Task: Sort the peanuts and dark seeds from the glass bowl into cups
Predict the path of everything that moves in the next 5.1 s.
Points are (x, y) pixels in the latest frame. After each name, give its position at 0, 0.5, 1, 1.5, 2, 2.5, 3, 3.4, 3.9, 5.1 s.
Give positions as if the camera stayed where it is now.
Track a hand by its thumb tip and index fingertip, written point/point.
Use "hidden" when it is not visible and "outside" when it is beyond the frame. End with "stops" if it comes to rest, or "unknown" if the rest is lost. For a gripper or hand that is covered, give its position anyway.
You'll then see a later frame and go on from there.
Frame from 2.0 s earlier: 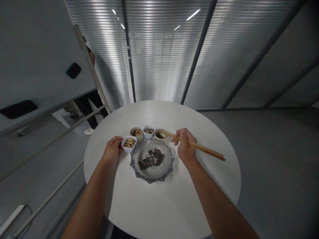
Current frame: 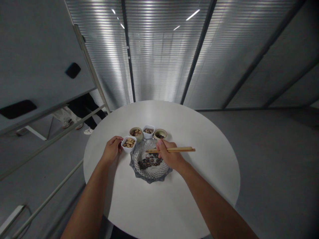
pair of wooden chopsticks: (170, 150) (175, 149) (172, 149) (172, 149) (171, 152) (170, 150) (168, 151) (168, 151) (170, 150) (188, 143)
right hand: (158, 140)/(158, 151) (160, 139)/(160, 150) (158, 140)/(160, 150) (159, 140)/(160, 151) (155, 144)/(160, 153) (157, 140)/(157, 151) (154, 142)/(157, 152) (155, 142)/(156, 153) (158, 141)/(157, 151) (179, 130)/(175, 140)

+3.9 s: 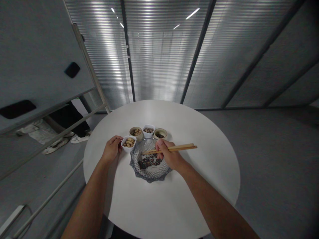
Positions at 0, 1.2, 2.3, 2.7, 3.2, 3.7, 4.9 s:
pair of wooden chopsticks: (170, 149) (189, 142) (175, 146) (175, 147) (177, 144) (191, 141) (176, 149)
right hand: (158, 140)/(157, 151) (179, 129)/(175, 139) (161, 139)/(163, 150) (160, 139)/(162, 150) (166, 134)/(164, 147) (184, 126)/(177, 136) (160, 143)/(164, 149)

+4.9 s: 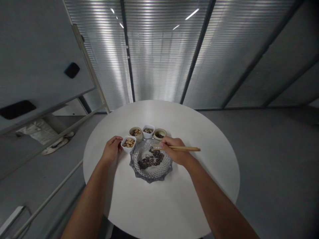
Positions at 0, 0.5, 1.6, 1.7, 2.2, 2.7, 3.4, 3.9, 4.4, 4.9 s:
pair of wooden chopsticks: (175, 149) (176, 149) (176, 146) (175, 146) (172, 150) (172, 149) (191, 141) (179, 145) (174, 146) (175, 145)
right hand: (160, 143)/(164, 149) (159, 144)/(163, 150) (160, 139)/(165, 149) (160, 139)/(164, 149) (157, 142)/(160, 150) (157, 141)/(160, 151) (182, 127)/(178, 137) (165, 136)/(167, 148) (160, 139)/(164, 149) (162, 136)/(163, 148)

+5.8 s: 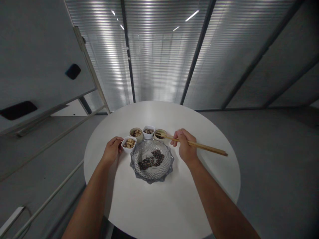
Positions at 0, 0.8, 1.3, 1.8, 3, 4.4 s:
pair of wooden chopsticks: (190, 143) (177, 145) (176, 145) (174, 146) (186, 142) (176, 145)
right hand: (178, 130)/(175, 141) (164, 138)/(165, 149) (162, 138)/(164, 148) (161, 138)/(161, 150) (173, 132)/(171, 144) (163, 136)/(165, 148)

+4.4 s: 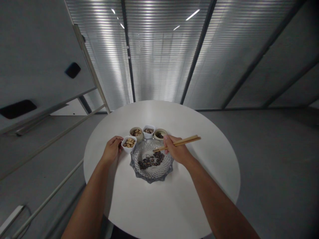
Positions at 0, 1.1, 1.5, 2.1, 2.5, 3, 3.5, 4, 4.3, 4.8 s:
pair of wooden chopsticks: (177, 144) (188, 142) (182, 143) (180, 144) (177, 144) (176, 145) (194, 138) (188, 141) (176, 146) (175, 145)
right hand: (164, 135)/(166, 147) (176, 131)/(173, 142) (169, 134)/(171, 147) (168, 135)/(169, 148) (162, 138)/(165, 148) (162, 137)/(165, 148) (189, 123)/(183, 135) (175, 130)/(173, 141) (161, 139)/(163, 148) (159, 141)/(163, 149)

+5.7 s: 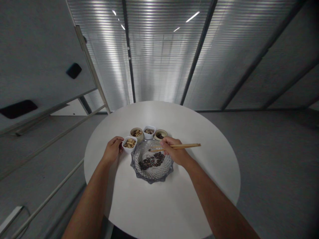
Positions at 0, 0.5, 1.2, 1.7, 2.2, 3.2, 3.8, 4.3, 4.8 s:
right hand: (160, 142)/(164, 150) (164, 138)/(166, 148) (161, 140)/(164, 149) (161, 139)/(165, 149) (168, 134)/(168, 145) (165, 140)/(168, 150) (163, 139)/(167, 150) (169, 136)/(170, 148) (165, 137)/(165, 149)

